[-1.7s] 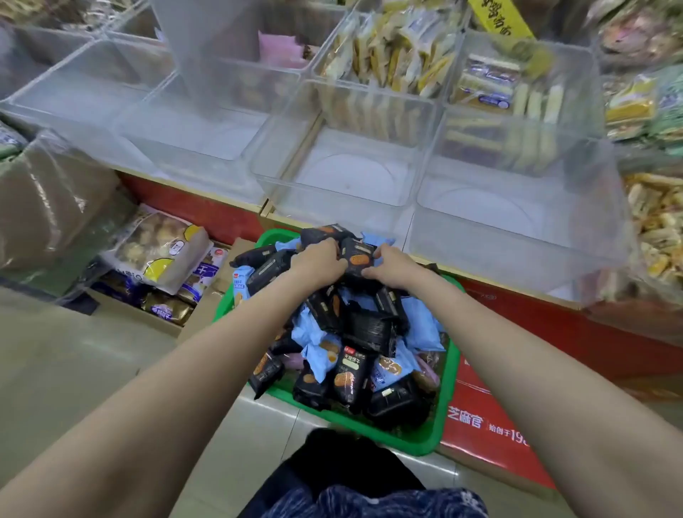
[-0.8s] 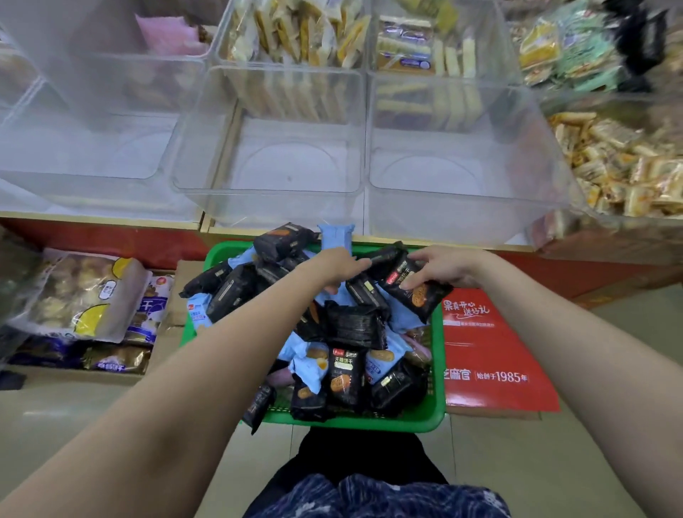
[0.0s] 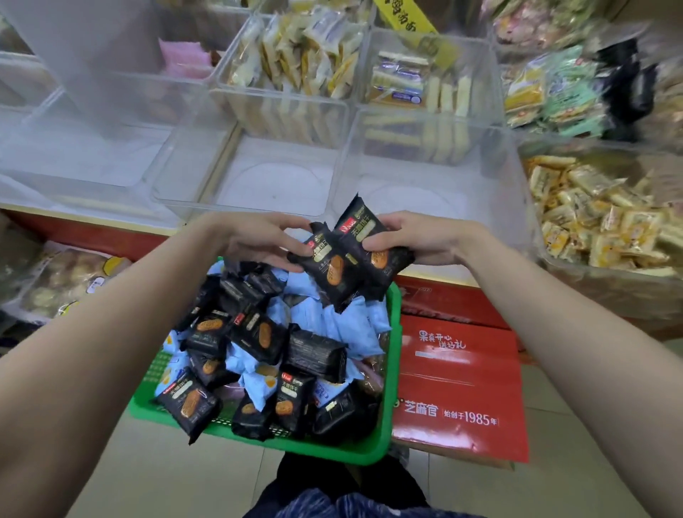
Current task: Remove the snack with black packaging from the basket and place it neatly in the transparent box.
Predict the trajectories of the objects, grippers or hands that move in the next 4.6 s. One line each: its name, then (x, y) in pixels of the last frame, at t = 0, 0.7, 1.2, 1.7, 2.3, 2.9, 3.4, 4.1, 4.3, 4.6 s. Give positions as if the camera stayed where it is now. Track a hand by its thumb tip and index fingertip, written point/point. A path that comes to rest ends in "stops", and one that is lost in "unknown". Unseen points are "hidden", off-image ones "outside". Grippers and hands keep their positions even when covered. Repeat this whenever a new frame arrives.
black snack packet: (371, 244) (376, 186) (376, 183) (370, 181) stops
black snack packet: (329, 265) (368, 168) (375, 163) stops
black snack packet: hidden (352, 285) (352, 285) (352, 285) (339, 288) (335, 298) (343, 292) (336, 181) (387, 146) (374, 200)
black snack packet: (317, 354) (317, 354) (317, 354) (317, 354) (323, 358) (302, 318) (313, 341) (324, 208) (377, 181) (369, 180)
left hand: (312, 253)/(326, 238) (343, 159)/(344, 150) (348, 148)/(350, 135) (340, 157)/(350, 159) (305, 368)/(323, 339) (287, 345)/(286, 309) (293, 352)/(306, 313) (341, 211)/(304, 196) (344, 194)/(336, 167) (341, 168)/(351, 154)
right hand: (360, 249)/(348, 242) (369, 194)/(373, 160) (387, 191)/(390, 158) (372, 163)/(366, 156) (353, 291)/(352, 270) (331, 316)/(340, 305) (336, 312)/(338, 290) (324, 169)/(317, 168) (372, 141)/(391, 131) (371, 220)/(370, 160)

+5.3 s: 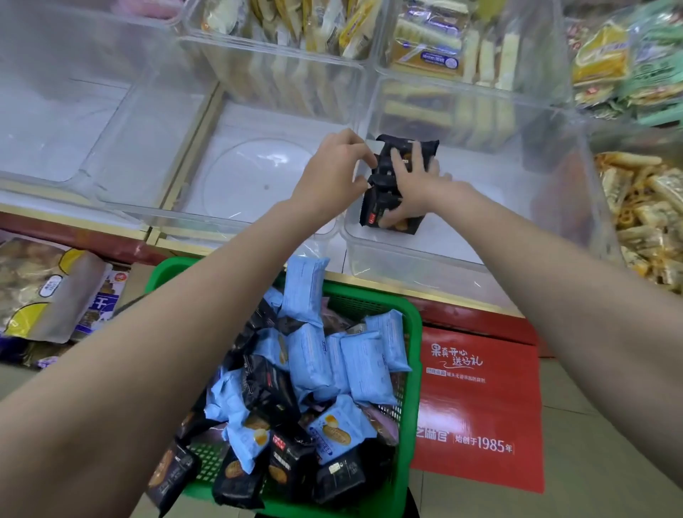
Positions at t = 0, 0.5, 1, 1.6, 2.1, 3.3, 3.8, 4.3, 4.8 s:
black snack packet: hidden (268, 398) (291, 336) (305, 326) (311, 255) (382, 254) stops
black snack packet: (228, 303) (228, 303) (228, 303) (235, 287) (259, 284) (381, 221) (392, 230) stops
black snack packet: hidden hidden hidden hidden hidden hidden (243, 336) (240, 326) (303, 337)
black snack packet: hidden hidden hidden hidden hidden hidden (231, 328) (231, 328) (251, 332)
left hand: (358, 169)/(372, 159) (226, 301)/(247, 283) (242, 345)/(213, 271) (249, 294)/(227, 245) (306, 293)/(268, 229) (339, 207)/(354, 199) (194, 308)/(211, 289) (194, 307)/(179, 285) (263, 339)/(220, 292)
right hand: (377, 223)/(394, 149) (289, 349)/(263, 326) (273, 330)/(288, 307) (300, 316)/(290, 310) (303, 236)/(272, 218) (401, 229)/(396, 208) (291, 299)/(267, 286) (231, 339)/(234, 315) (318, 352)/(312, 314)

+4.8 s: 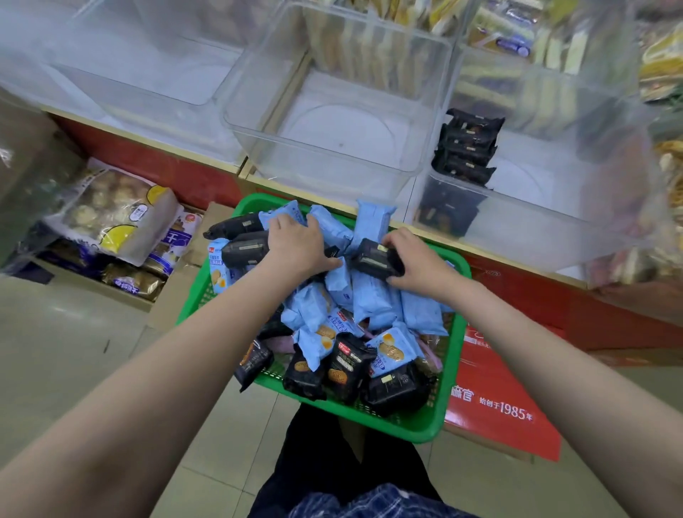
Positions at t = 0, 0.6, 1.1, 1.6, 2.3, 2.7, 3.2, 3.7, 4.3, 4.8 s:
black snack packet: (377, 260) (390, 251) (389, 234) (414, 293) (631, 101) (536, 170) (506, 176) (509, 176) (514, 181) (514, 181)
black snack packet: (320, 262) (329, 220) (353, 243) (392, 306) (565, 124) (539, 154) (507, 156) (510, 155) (518, 155) (518, 155)
black snack packet: (346, 367) (346, 367) (346, 367) (345, 373) (543, 139) (557, 131) (526, 138) stops
left hand: (339, 261)/(304, 219) (317, 228)/(318, 209) (359, 261)/(355, 219) (342, 367)/(364, 341) (497, 111)/(498, 126) (480, 166)/(486, 114) (447, 179)/(472, 129) (454, 156)/(460, 144) (376, 277)/(373, 281) (303, 319)/(282, 328)
right hand: (383, 279)/(380, 247) (383, 254)/(385, 231) (371, 232)/(362, 241) (417, 316)/(393, 304) (629, 116)/(533, 120) (530, 188)/(547, 147) (500, 190)/(518, 131) (499, 189)/(526, 130) (414, 315)/(405, 309) (385, 406)/(351, 376)

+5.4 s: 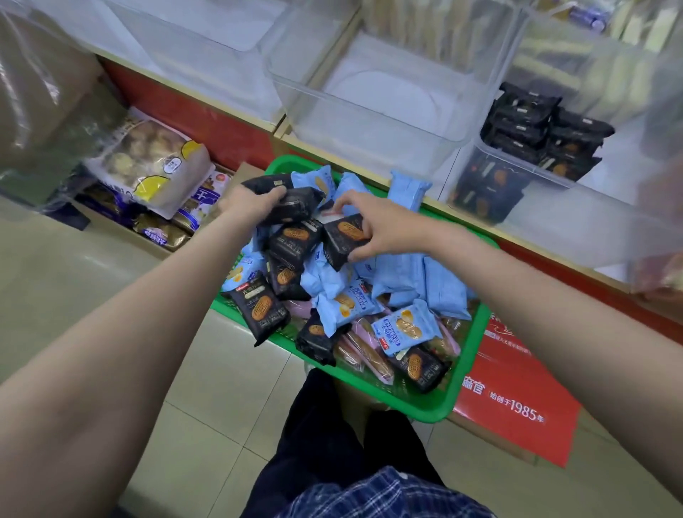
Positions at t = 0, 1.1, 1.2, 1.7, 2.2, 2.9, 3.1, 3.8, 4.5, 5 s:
black snack packet: (346, 240) (405, 185) (406, 189) (452, 139) (680, 57) (562, 188) (565, 187) (553, 200) (553, 200) hidden
black snack packet: (290, 205) (326, 227) (326, 225) (362, 172) (623, 85) (560, 165) (561, 166) (567, 170) stops
black snack packet: (295, 240) (295, 240) (295, 240) (295, 240) (295, 240) (295, 240) (295, 240) (295, 240) (323, 195) (342, 155)
black snack packet: (267, 184) (267, 184) (267, 184) (267, 184) (267, 184) (267, 184) (267, 184) (267, 184) (288, 183) (296, 125)
left hand: (293, 179)/(267, 195) (306, 223)/(319, 230) (311, 217)/(316, 222) (333, 165)/(341, 142) (543, 109)/(552, 99) (492, 182)/(483, 174) (513, 155)/(505, 153) (273, 218)/(270, 195) (278, 194)/(272, 171) (302, 154)/(290, 93)
right hand: (344, 259)/(334, 213) (400, 183)/(403, 155) (399, 185)/(401, 170) (441, 122)/(430, 127) (676, 29)/(628, 55) (547, 203)/(568, 143) (537, 191)/(573, 157) (339, 226)/(328, 206) (316, 195)/(321, 189) (344, 167)/(337, 110)

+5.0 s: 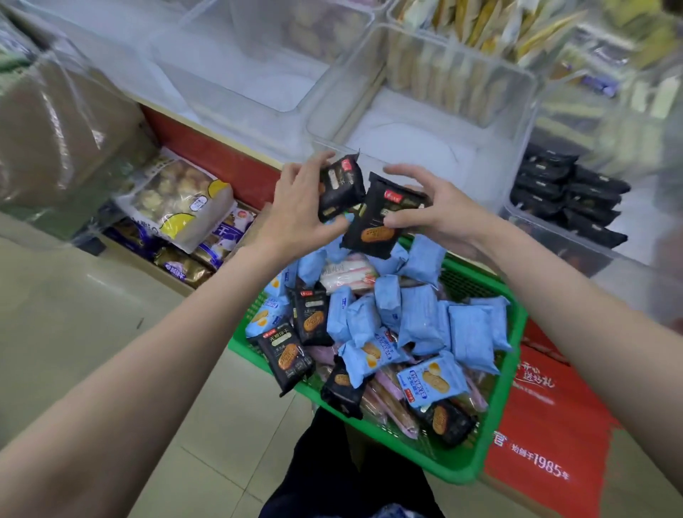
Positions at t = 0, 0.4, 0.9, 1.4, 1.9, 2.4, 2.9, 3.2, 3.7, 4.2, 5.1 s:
black snack packet: (383, 217) (581, 167) outside (596, 269) (598, 261) (587, 266) (586, 274) (586, 274) (586, 274) (586, 274) hidden
black snack packet: (339, 187) (525, 141) (642, 214) (582, 245) (588, 245) (578, 249) (580, 253) (580, 253) (581, 251) (636, 245) hidden
left hand: (345, 214)/(334, 157) (507, 154)/(497, 116) (570, 222)/(576, 216) (504, 254)/(510, 235) (561, 229)/(555, 218) (568, 243)/(569, 235) (558, 236)/(562, 232) (558, 240)/(561, 237) (560, 253)/(571, 224) (553, 167)/(556, 175) (290, 336)/(269, 321)
right hand: (385, 228)/(379, 174) (589, 143)/(542, 145) (642, 232)/(651, 193) (563, 276)/(564, 229) (594, 268)/(593, 245) (577, 286)/(587, 237) (597, 226)/(623, 222) (594, 227)/(625, 221) (586, 254)/(603, 252) (599, 170)/(590, 172) (292, 323)/(309, 279)

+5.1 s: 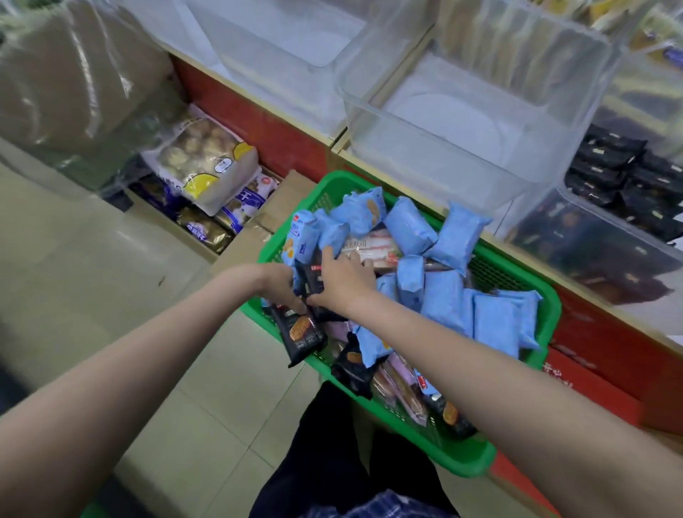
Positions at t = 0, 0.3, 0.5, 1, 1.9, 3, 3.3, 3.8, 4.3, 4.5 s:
black snack packet: (315, 286) (316, 286) (309, 270) (403, 268) (543, 337) outside outside outside outside outside
black snack packet: (298, 330) (300, 333) (298, 325) (374, 292) (504, 363) outside outside outside stops
black snack packet: (355, 366) (355, 366) (355, 366) (355, 366) (375, 290) (660, 169) (645, 176) (627, 214) (628, 213) (595, 207)
left hand: (303, 308)/(283, 290) (303, 315)/(286, 299) (291, 311)/(293, 283) (355, 246)/(360, 251) (381, 313)/(390, 274) (660, 188)/(649, 150) (649, 187)/(643, 151) (581, 219)/(585, 197) (560, 218)/(561, 193) (565, 200)/(563, 183)
right hand: (305, 295)/(327, 252) (313, 299)/(330, 263) (305, 285)/(320, 253) (383, 243)/(374, 253) (524, 299)/(463, 272) outside outside (647, 232)/(643, 203) (641, 229)/(643, 194) (602, 230)/(590, 196)

